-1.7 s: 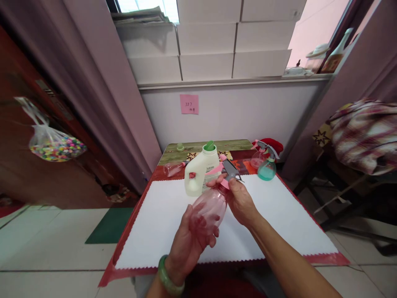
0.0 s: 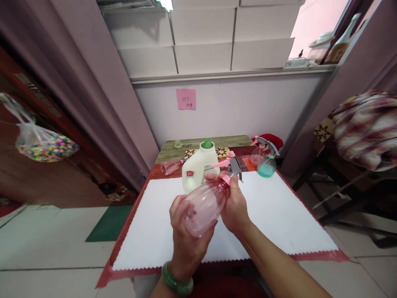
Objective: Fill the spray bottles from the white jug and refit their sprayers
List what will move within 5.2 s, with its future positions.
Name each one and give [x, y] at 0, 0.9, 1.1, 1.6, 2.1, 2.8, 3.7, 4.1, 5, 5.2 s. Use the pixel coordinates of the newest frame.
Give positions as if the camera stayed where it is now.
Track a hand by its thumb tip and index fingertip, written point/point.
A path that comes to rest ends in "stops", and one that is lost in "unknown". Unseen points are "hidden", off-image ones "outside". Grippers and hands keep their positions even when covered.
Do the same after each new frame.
pink translucent spray bottle: [203, 208] [205, 202] [204, 206] [218, 195] [224, 186] [212, 190] [205, 185] [150, 194] [174, 172] [172, 173]
grey and pink trigger sprayer: [233, 167] [233, 171] [233, 172] [242, 163] [253, 161] [231, 153] [227, 155] [153, 158] [187, 157] [184, 158]
left hand: [212, 220]/[188, 202] [201, 216]/[195, 201] [213, 227]/[172, 196] [215, 211]/[206, 186] [217, 201]/[220, 189] [212, 211]/[207, 183] [209, 202]/[190, 182] [163, 202]/[138, 197] [172, 185]/[165, 169] [173, 189]/[156, 178]
right hand: [235, 173]/[219, 179] [234, 174]/[221, 179] [235, 176]/[220, 181] [237, 169]/[228, 173] [243, 163]/[234, 167] [231, 160]/[221, 166] [218, 165]/[216, 166] [207, 194]/[205, 199] [267, 167]/[282, 166] [263, 156]/[274, 157]

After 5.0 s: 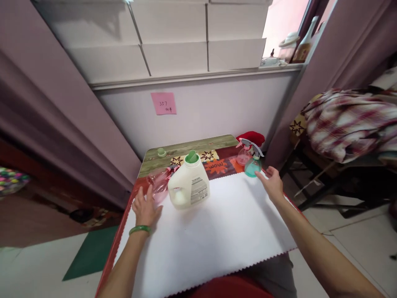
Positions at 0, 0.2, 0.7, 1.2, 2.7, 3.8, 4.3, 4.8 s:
teal translucent spray bottle: [252, 168] [252, 170] [247, 182] [196, 216] [192, 214] [168, 169] [166, 162] [168, 156]
grey and pale green trigger sprayer: [256, 150] [254, 150] [264, 154] [208, 176] [216, 169] [289, 172] [292, 174] [292, 174]
left hand: [160, 203]/[150, 187] [161, 209]/[140, 200] [187, 219]/[186, 210] [195, 230]/[197, 207] [174, 209]/[201, 213] [162, 164]/[158, 168] [162, 153]/[154, 158] [165, 146]/[154, 147]
right hand: [255, 171]/[267, 167] [249, 159]/[259, 158] [253, 161]/[250, 162] [191, 187]/[190, 197] [208, 178]/[201, 173] [281, 168]/[267, 168] [283, 171]/[270, 171] [283, 171]/[270, 171]

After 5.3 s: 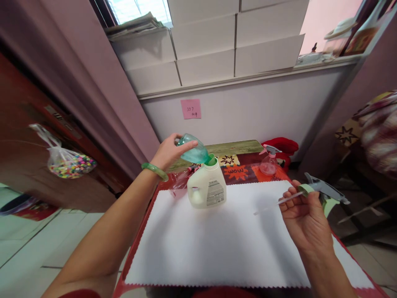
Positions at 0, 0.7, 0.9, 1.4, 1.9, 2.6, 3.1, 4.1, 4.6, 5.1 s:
teal translucent spray bottle: [194, 151] [202, 145] [202, 145] [197, 146] [186, 205] [190, 220] [201, 230] [208, 246] [212, 251] [216, 249]
grey and pale green trigger sprayer: [324, 191] [323, 191] [322, 192] [320, 192] [311, 160] [283, 184] [229, 203] [240, 202] [240, 205] [243, 205]
left hand: [198, 142]/[186, 140] [213, 141]/[196, 134] [214, 141]/[196, 134] [204, 141]/[188, 133] [173, 198]/[183, 198] [175, 213]/[186, 213] [186, 222]/[201, 219] [202, 252]/[206, 231] [201, 254]/[214, 245] [203, 242]/[222, 242]
right hand: [313, 186]/[296, 184] [312, 187]/[293, 184] [312, 188]/[294, 185] [310, 188]/[291, 185] [288, 159]/[273, 151] [256, 184]/[249, 172] [215, 213]/[208, 202] [229, 217]/[218, 209] [232, 218]/[222, 203] [236, 218]/[225, 208]

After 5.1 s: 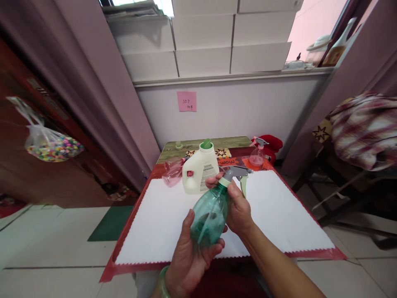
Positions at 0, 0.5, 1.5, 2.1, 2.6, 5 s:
left hand: [198, 208]/[215, 212] [197, 208]/[203, 207] [217, 226]/[190, 216] [187, 206]/[197, 200] unknown

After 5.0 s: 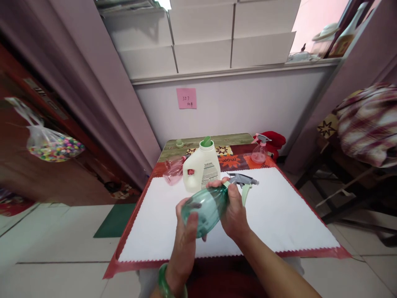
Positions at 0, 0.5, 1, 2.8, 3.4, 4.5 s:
teal translucent spray bottle: [203, 210] [202, 210] [200, 209] hidden [168, 177] [168, 177]
grey and pale green trigger sprayer: hidden [241, 183] hidden hidden [189, 172] [189, 172]
pink translucent spray bottle: [259, 154] [259, 154] [259, 154] [259, 154] [254, 154] [210, 228]
grey and pink trigger sprayer: [262, 138] [262, 138] [262, 138] [262, 138] [261, 136] [219, 197]
left hand: [194, 210]/[194, 199] [184, 216]/[181, 195] [197, 219]/[189, 198] unknown

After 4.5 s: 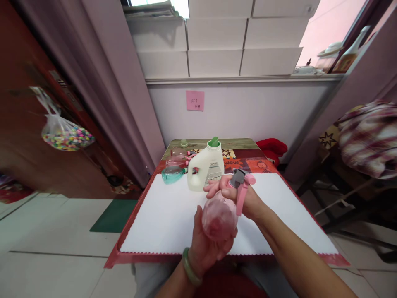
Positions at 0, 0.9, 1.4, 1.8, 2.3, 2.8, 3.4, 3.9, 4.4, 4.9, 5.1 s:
pink translucent spray bottle: [219, 219] [221, 201] [216, 197] [214, 196] [211, 203] [203, 203] [189, 152] [192, 146] [194, 140] [196, 136] [196, 136]
grey and pink trigger sprayer: [239, 180] [237, 167] [242, 163] [238, 167] [238, 168] [276, 150] [256, 185] stops
left hand: [201, 204]/[228, 211] [203, 196]/[223, 193] [200, 195]/[218, 192] [214, 206]/[214, 192] [199, 198]/[213, 193] [193, 199]/[205, 196] [178, 143]/[187, 145] [187, 132]/[190, 138] [191, 125]/[191, 134] [197, 121]/[191, 131] [198, 120]/[192, 131]
right hand: [219, 192]/[222, 194] [221, 173]/[222, 168] [226, 167]/[220, 162] [222, 172]/[219, 166] [223, 173]/[216, 166] [263, 150]/[258, 149] [247, 185]/[244, 185] stops

